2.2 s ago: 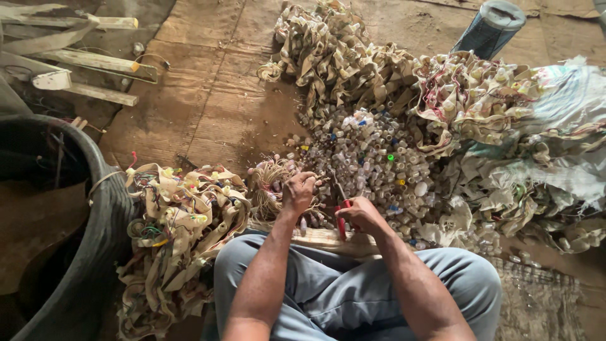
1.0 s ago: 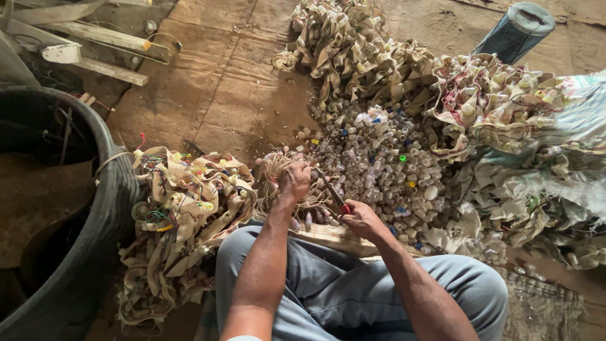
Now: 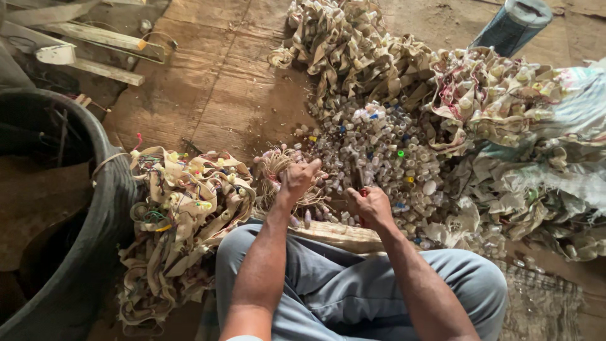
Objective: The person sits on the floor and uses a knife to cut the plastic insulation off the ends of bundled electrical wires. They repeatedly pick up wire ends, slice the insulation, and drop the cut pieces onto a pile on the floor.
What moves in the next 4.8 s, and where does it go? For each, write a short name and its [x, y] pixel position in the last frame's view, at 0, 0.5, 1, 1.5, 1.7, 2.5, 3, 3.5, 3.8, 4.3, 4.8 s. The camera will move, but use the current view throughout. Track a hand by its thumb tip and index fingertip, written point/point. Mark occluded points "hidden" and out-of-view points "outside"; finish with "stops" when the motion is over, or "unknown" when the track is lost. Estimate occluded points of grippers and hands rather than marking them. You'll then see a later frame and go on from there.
red-handled pliers: [363, 191] [353, 201] [354, 210] [354, 210] [354, 210] [354, 210] [354, 210] [354, 210] [354, 210] [350, 191] [334, 196]
left hand: [313, 164]/[309, 182] [315, 175]/[317, 182] [326, 180]/[330, 171] [336, 182]/[336, 181] [335, 183]/[341, 175] [334, 181]/[335, 183] [338, 179]/[337, 179] [333, 183]/[331, 172] [331, 175]/[332, 174] [310, 160]/[312, 160] [306, 159]/[307, 156]
right hand: [350, 192]/[355, 203] [347, 210]/[354, 216] [350, 178]/[342, 178] [347, 181]/[343, 175] [347, 179]/[342, 176] [347, 186]/[345, 176] [363, 176]/[371, 159] [352, 176]/[348, 175] [348, 182]/[358, 174] [346, 209]/[345, 210] [336, 216]/[334, 212]

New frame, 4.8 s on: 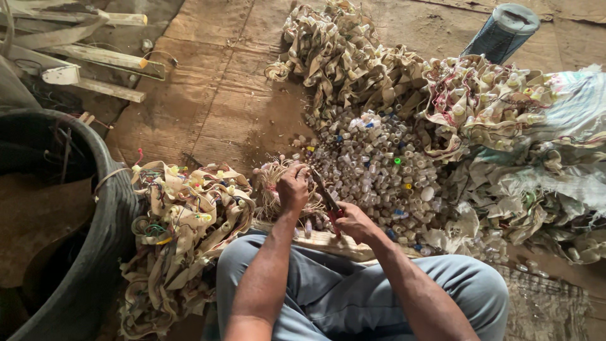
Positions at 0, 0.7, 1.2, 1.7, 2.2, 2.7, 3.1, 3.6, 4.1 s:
red-handled pliers: [331, 204] [331, 199] [337, 199] [358, 209] [360, 218] stops
left hand: [303, 168]/[304, 165] [310, 169]/[310, 167] [305, 167]/[309, 165] [308, 167]/[315, 169] [313, 191]/[312, 190] [329, 197]/[332, 188] [322, 193]/[328, 188] [327, 198]/[330, 188] [315, 184]/[316, 183]
right hand: [335, 223]/[333, 219] [319, 217]/[327, 198] [327, 202]/[334, 218] [348, 208]/[354, 216] [350, 204]/[362, 197] [340, 187]/[336, 190] [341, 198]/[339, 184] [351, 183]/[349, 177] [344, 185]/[341, 186]

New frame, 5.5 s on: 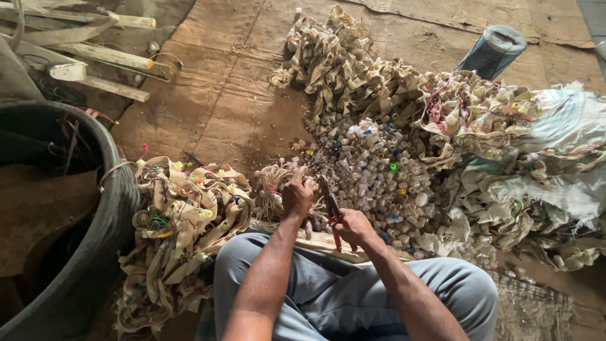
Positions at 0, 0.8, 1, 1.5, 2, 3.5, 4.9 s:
red-handled pliers: [332, 209] [328, 209] [329, 209] [328, 209] [327, 205] [346, 196] [346, 223]
left hand: [308, 179]/[304, 166] [305, 181]/[307, 165] [307, 183]/[308, 166] [309, 182]/[304, 165] [309, 182]/[310, 179] [313, 182]/[315, 179] [308, 199]/[306, 196]
right hand: [339, 226]/[333, 225] [330, 222]/[327, 224] [327, 220]/[328, 220] [330, 219]/[329, 209] [325, 216]/[329, 203] [342, 204]/[342, 208] [314, 222]/[317, 218]

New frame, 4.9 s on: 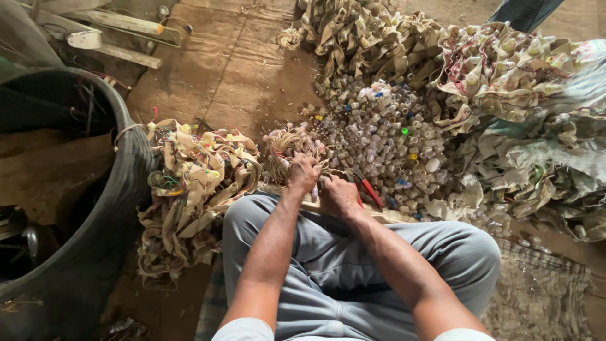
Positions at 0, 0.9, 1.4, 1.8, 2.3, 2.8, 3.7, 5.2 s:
red-handled pliers: [363, 186] [363, 186] [363, 186] [363, 186] [363, 186] [353, 196] [337, 175] [335, 175]
left hand: [317, 167]/[316, 164] [328, 165]/[328, 166] [327, 166]/[327, 168] [331, 164]/[328, 168] [325, 170]/[327, 166] [324, 159]/[323, 165] [311, 149]/[314, 154] [313, 154]/[314, 155]
right hand: [322, 189]/[325, 186] [338, 158]/[333, 165] [339, 163]/[334, 166] [350, 158]/[351, 153] [340, 163]/[337, 161] [347, 187]/[365, 176] [336, 187]/[339, 181] [333, 182]/[345, 187]

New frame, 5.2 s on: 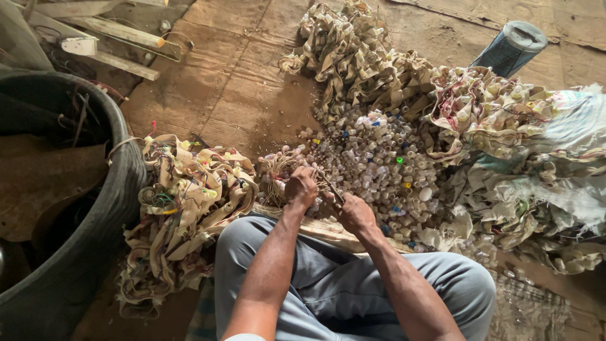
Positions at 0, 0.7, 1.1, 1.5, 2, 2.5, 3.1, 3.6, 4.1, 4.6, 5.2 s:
red-handled pliers: [336, 195] [353, 190] [349, 212] [355, 221] [355, 221] [355, 221] [355, 221] [352, 217] [354, 194] [343, 196] [340, 192]
left hand: [312, 173]/[312, 174] [320, 180]/[319, 180] [320, 192]/[316, 193] [324, 187]/[325, 186] [325, 188]/[325, 188] [330, 188]/[325, 192] [331, 195]/[332, 181] [321, 179]/[326, 178] [315, 176]/[320, 179] [309, 166]/[311, 169] [313, 170]/[315, 171]
right hand: [332, 202]/[344, 208] [343, 195]/[347, 201] [343, 209]/[350, 205] [340, 187]/[336, 192] [337, 193]/[337, 182] [341, 187]/[340, 182] [343, 185]/[340, 189] [346, 211]/[363, 202] [344, 201]/[347, 203] [348, 210]/[347, 207] [346, 206]/[344, 192]

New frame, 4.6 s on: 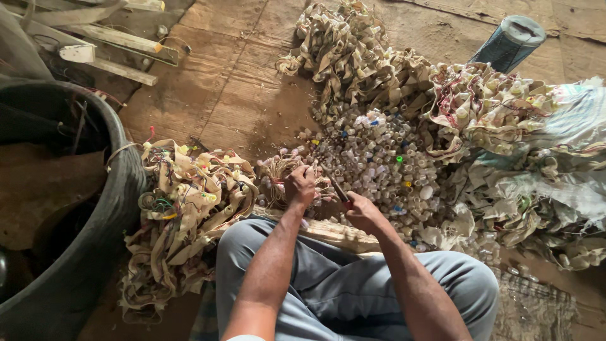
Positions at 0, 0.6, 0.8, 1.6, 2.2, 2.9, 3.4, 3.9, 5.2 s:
red-handled pliers: [343, 196] [339, 192] [339, 193] [350, 194] [356, 216] [373, 223] stops
bundle of thin beige wires with small bulbs: [291, 181] [290, 181] [290, 181] [291, 181] [291, 179] [323, 170] [333, 186] [335, 210] [354, 179]
left hand: [309, 167]/[311, 169] [313, 170]/[316, 171] [313, 170]/[315, 170] [313, 170]/[317, 170] [292, 198]/[293, 193] [304, 143]/[305, 142] [322, 151]/[300, 138] [340, 215]/[335, 190] [313, 167]/[313, 159]
right hand: [349, 210]/[348, 207] [347, 206]/[345, 192] [334, 207]/[341, 204] [348, 204]/[351, 207] [350, 203]/[361, 200] [352, 191]/[353, 187] [353, 186]/[344, 179] [359, 191]/[353, 177] [380, 175]/[377, 167]

